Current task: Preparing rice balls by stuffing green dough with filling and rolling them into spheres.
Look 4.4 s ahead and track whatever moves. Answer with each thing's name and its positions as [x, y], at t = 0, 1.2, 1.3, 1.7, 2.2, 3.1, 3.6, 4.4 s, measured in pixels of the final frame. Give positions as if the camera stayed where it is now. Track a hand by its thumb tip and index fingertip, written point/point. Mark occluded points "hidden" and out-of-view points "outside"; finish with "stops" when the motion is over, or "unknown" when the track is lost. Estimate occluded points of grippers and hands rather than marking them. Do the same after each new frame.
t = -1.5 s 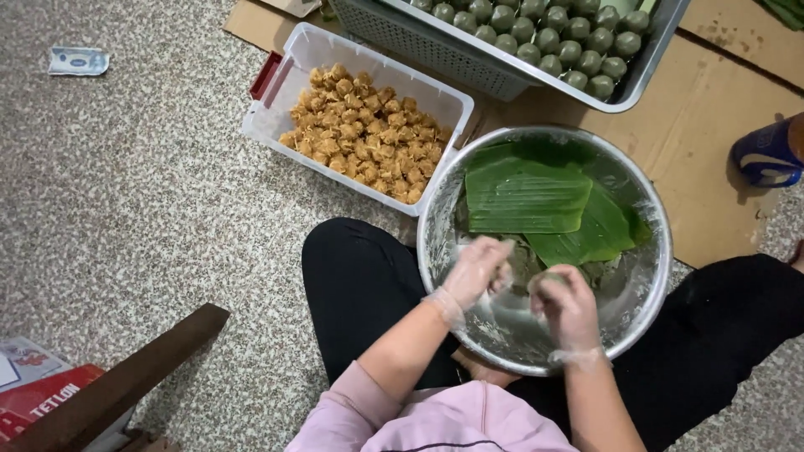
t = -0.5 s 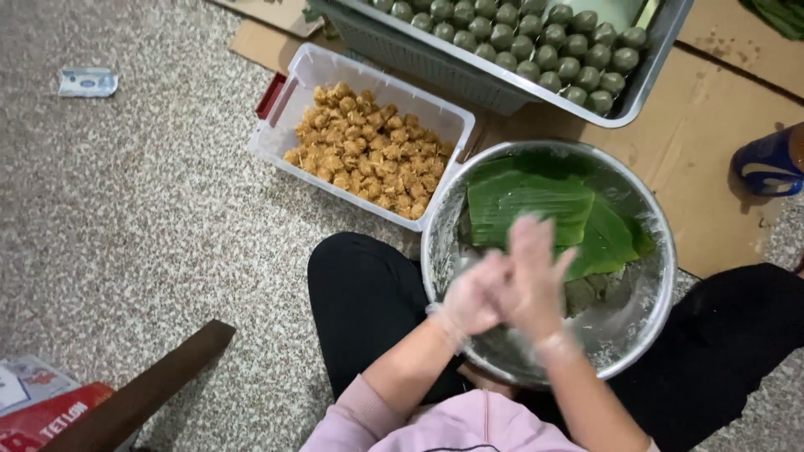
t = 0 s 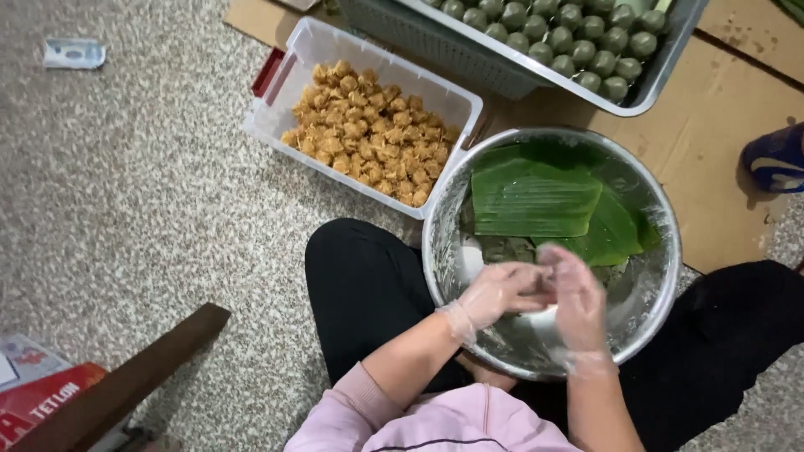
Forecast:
green dough ball: [543, 286] [510, 259] [503, 248] [493, 251] [526, 270] [515, 265] [509, 256] [520, 277]
orange filling ball: hidden hidden [417, 123] [505, 245] [526, 274] [517, 265] hidden hidden
left hand: [535, 274]/[546, 271] [526, 260]/[530, 251] [518, 249]/[518, 237] [490, 235]/[503, 233] [518, 268]/[531, 248] [520, 280]/[524, 255] [504, 257]/[518, 242] [507, 271]/[530, 239]
right hand: [556, 268]/[545, 246] [421, 139]/[417, 129] [421, 148]/[422, 129] [499, 258]/[508, 233] [504, 287]/[507, 255] [518, 279]/[518, 246] [509, 273]/[514, 245] [503, 295]/[516, 262]

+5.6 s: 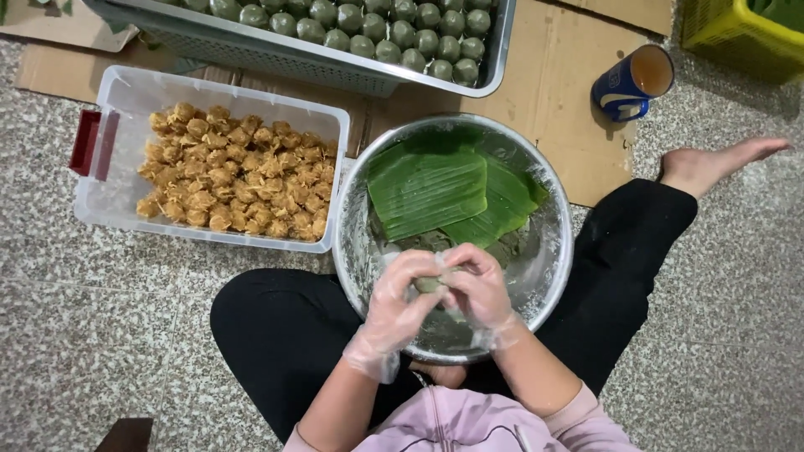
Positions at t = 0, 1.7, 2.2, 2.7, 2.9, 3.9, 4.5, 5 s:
green dough ball: [430, 282] hidden hidden [416, 261] [423, 257] [424, 266] [425, 266] [431, 251]
left hand: [441, 286]/[438, 270] [414, 254]/[429, 264] [426, 247]/[414, 232] [401, 247]/[424, 234] [405, 239]/[431, 235] [408, 250]/[422, 237] [412, 256]/[432, 238] [390, 247]/[435, 223]
right hand: [446, 273]/[451, 268] [450, 272]/[444, 263] [411, 237]/[418, 183] [432, 234]/[432, 198] [408, 282]/[412, 238] [417, 268]/[421, 246] [424, 281]/[424, 251] [420, 263]/[416, 240]

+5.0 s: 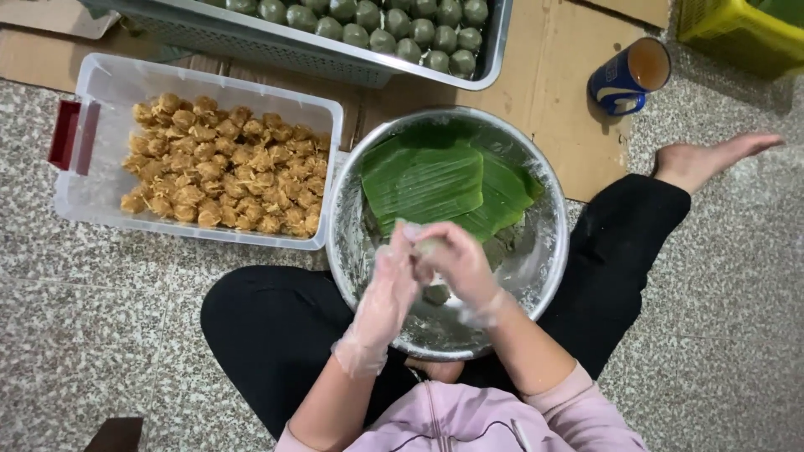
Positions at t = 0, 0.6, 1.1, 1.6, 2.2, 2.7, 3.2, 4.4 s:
left hand: [386, 245]/[432, 219] [352, 239]/[374, 227] [357, 240]/[373, 233] [355, 240]/[370, 231] [355, 232]/[364, 226] [390, 232]/[394, 230] [451, 277]/[443, 291] [456, 288]/[451, 282]

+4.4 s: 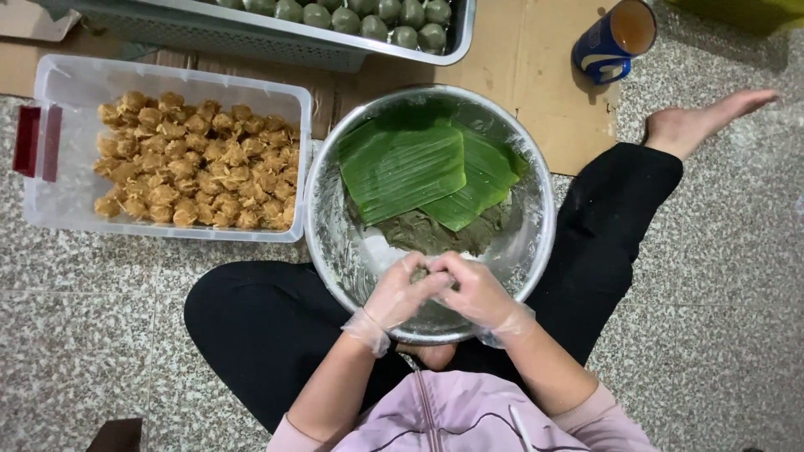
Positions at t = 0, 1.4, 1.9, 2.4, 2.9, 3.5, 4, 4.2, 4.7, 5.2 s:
green dough ball: [422, 272] [402, 246] [377, 226] [227, 251] [207, 245] [238, 223] [285, 223] [300, 224] [325, 234] [338, 252]
orange filling ball: hidden hidden hidden hidden [223, 146] [241, 222] [275, 230] [288, 233] [319, 240] hidden
left hand: [440, 273]/[436, 268] [392, 238]/[402, 221] [340, 228]/[371, 208] [204, 245]/[216, 235] [172, 260]/[189, 225] [226, 230]/[231, 215] [286, 225]/[293, 223] [299, 229]/[307, 219] [310, 245]/[299, 208] [328, 259]/[317, 214]
right hand: [424, 284]/[431, 270] [408, 228]/[394, 193] [367, 235]/[368, 226] [246, 154]/[222, 154] [258, 160]/[234, 153] [245, 229]/[236, 202] [290, 257]/[288, 241] [305, 248]/[301, 246] [312, 261]/[293, 231] [332, 270]/[320, 251]

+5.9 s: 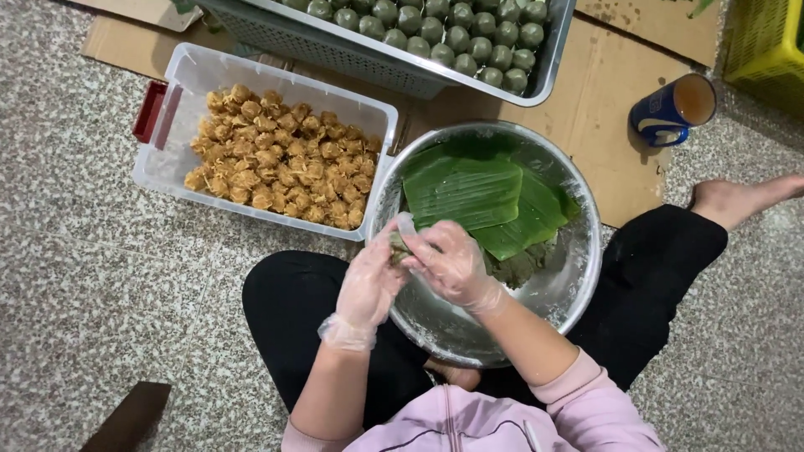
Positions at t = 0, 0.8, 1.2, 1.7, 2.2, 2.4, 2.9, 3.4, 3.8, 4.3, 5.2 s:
green dough ball: [400, 245] [419, 263] [420, 273] [417, 273] [419, 263] [420, 262] [425, 262] [435, 264] [436, 266] [430, 266] [427, 272]
left hand: [386, 240]/[397, 216] [407, 262]/[413, 236] [423, 287]/[423, 241] [410, 266]/[422, 233] [408, 257]/[408, 250] [411, 262]/[414, 228] [440, 278]/[431, 236] [425, 261]/[429, 245] [421, 257]/[421, 250] [419, 245]/[433, 253] [425, 251]/[436, 255]
right hand: [407, 261]/[402, 239] [423, 268]/[419, 247] [430, 259]/[415, 262] [415, 276]/[411, 259] [407, 274]/[411, 244] [415, 280]/[423, 244] [435, 261]/[437, 250] [415, 291]/[435, 245] [417, 286]/[428, 243] [418, 284]/[425, 249] [458, 285]/[453, 260]

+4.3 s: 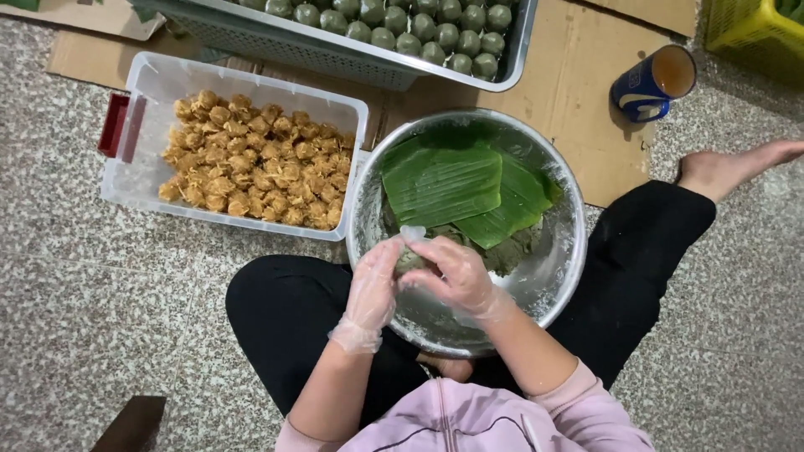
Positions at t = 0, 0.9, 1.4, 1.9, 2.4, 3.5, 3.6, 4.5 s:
green dough ball: [410, 260] [409, 266] [428, 260] [446, 255] [462, 251] [435, 253] [443, 257] [454, 260]
left hand: [398, 240]/[413, 246] [405, 244]/[417, 249] [426, 227]/[450, 187] [414, 247]/[433, 231] [375, 233]/[417, 226] [404, 240]/[430, 223] [420, 253]/[440, 236] [446, 270]/[451, 241]
right hand: [399, 279]/[402, 243] [441, 277]/[434, 252] [404, 245]/[411, 197] [410, 244]/[421, 181] [459, 231]/[456, 223] [423, 270]/[425, 227] [430, 272]/[429, 231] [454, 268]/[455, 248]

